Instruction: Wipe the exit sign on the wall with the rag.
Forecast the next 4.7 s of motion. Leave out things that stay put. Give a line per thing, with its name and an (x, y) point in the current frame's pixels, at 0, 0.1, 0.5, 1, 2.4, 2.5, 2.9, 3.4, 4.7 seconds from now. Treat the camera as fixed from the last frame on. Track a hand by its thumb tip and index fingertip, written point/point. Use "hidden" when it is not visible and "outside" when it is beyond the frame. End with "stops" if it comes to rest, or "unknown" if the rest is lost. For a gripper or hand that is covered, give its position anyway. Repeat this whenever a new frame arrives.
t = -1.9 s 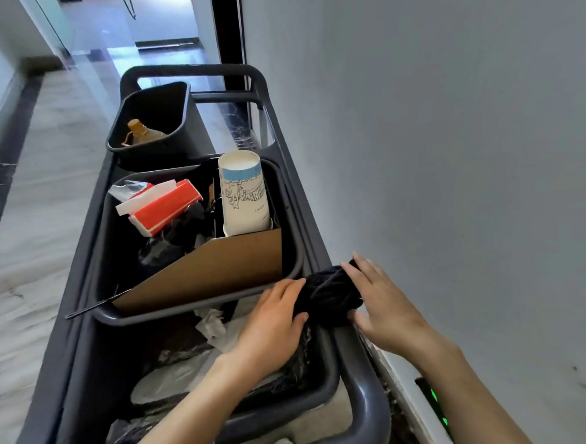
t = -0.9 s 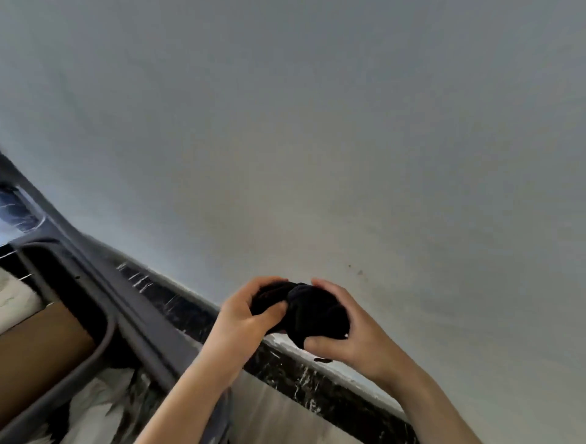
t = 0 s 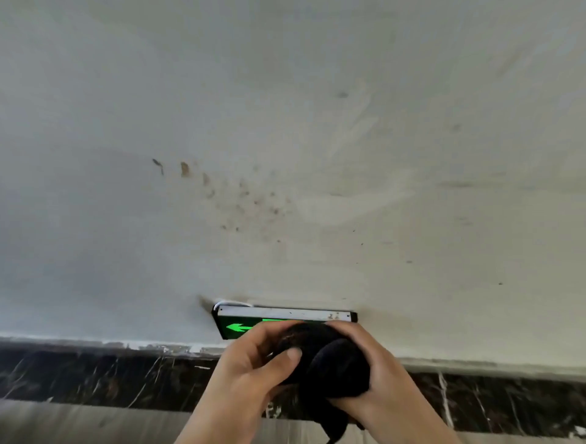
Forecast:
black cleaning rag: (325, 366) (313, 364) (305, 357) (318, 341) (232, 314) (231, 314) (240, 314) (290, 317) (323, 320)
left hand: (304, 359)/(306, 334) (298, 356)/(294, 330) (268, 314)/(273, 308) (262, 240)/(273, 218) (264, 236)/(274, 211) stops
right hand: (313, 401)/(313, 325) (302, 391)/(304, 333) (306, 375)/(304, 335) (316, 355)/(329, 313) (238, 337)/(232, 313) (239, 333)/(232, 313) (252, 329)/(245, 313) (303, 331)/(295, 311) (330, 353)/(327, 321)

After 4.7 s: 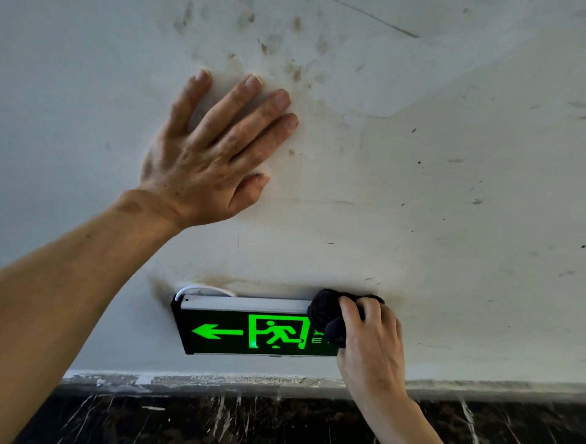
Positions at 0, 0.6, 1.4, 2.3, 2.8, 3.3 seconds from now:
black cleaning rag: (337, 314) (395, 353) (386, 327) (369, 354) (350, 406) (336, 378)
right hand: (348, 364)/(343, 314) (385, 365)/(399, 341) (376, 336)/(393, 325) (363, 360)/(367, 343) (353, 399)/(354, 389) (335, 367)/(335, 349)

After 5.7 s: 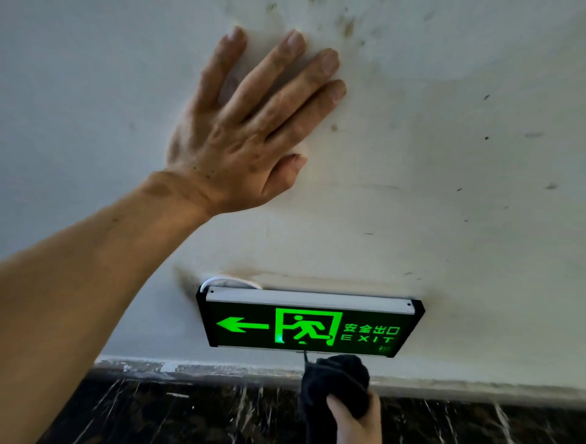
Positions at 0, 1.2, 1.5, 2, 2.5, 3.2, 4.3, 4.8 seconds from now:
black cleaning rag: (331, 389) (263, 326) (218, 322) (220, 343) (291, 354) (373, 358) (392, 368) (280, 359)
left hand: (298, 137)/(323, 63) (298, 136)/(325, 63) (299, 137)/(326, 67) (300, 137)/(327, 65) (299, 137)/(326, 65) (300, 138)/(325, 65) (322, 297)/(334, 256) (269, 349)/(291, 337)
right hand: (327, 401)/(350, 379) (249, 327)/(267, 327) (203, 322)/(218, 322) (208, 345)/(224, 337) (294, 354)/(309, 344) (383, 350)/(384, 337) (395, 357)/(400, 330) (301, 308)/(307, 257)

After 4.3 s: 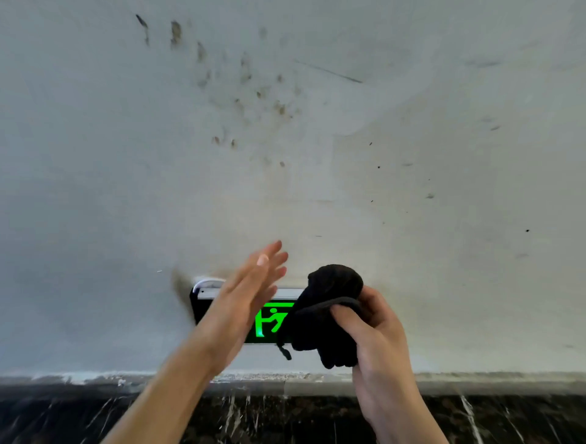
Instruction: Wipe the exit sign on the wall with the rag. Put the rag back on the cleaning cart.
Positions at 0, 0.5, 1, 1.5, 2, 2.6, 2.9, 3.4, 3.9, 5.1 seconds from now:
black cleaning rag: (324, 315) (251, 315) (177, 299) (163, 296) (186, 308) (193, 329) (214, 368) (256, 391) (280, 357) hidden
left hand: (273, 265)/(287, 247) (242, 305)/(260, 306) (157, 290)/(186, 281) (170, 302)/(155, 281) (190, 329)/(183, 301) (191, 347)/(194, 323) (209, 371)/(213, 366) (250, 401)/(258, 372) (283, 375)/(284, 329) unknown
right hand: (326, 308)/(328, 289) (263, 278)/(268, 247) (262, 199)/(263, 154) (264, 194)/(266, 152) (263, 192)/(265, 150) (262, 192)/(264, 150) (262, 192)/(265, 150) (259, 202)/(264, 152) (308, 310)/(311, 290) unknown

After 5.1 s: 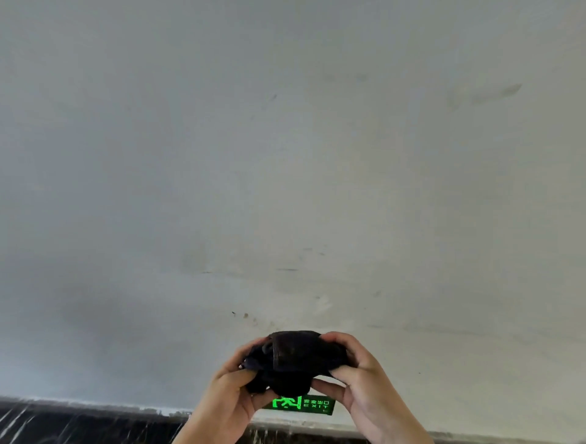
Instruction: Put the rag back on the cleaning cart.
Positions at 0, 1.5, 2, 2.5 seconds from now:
black cleaning rag: (293, 362) outside outside outside
left hand: (259, 375)/(272, 353) outside outside outside
right hand: (326, 375)/(316, 350) outside outside outside

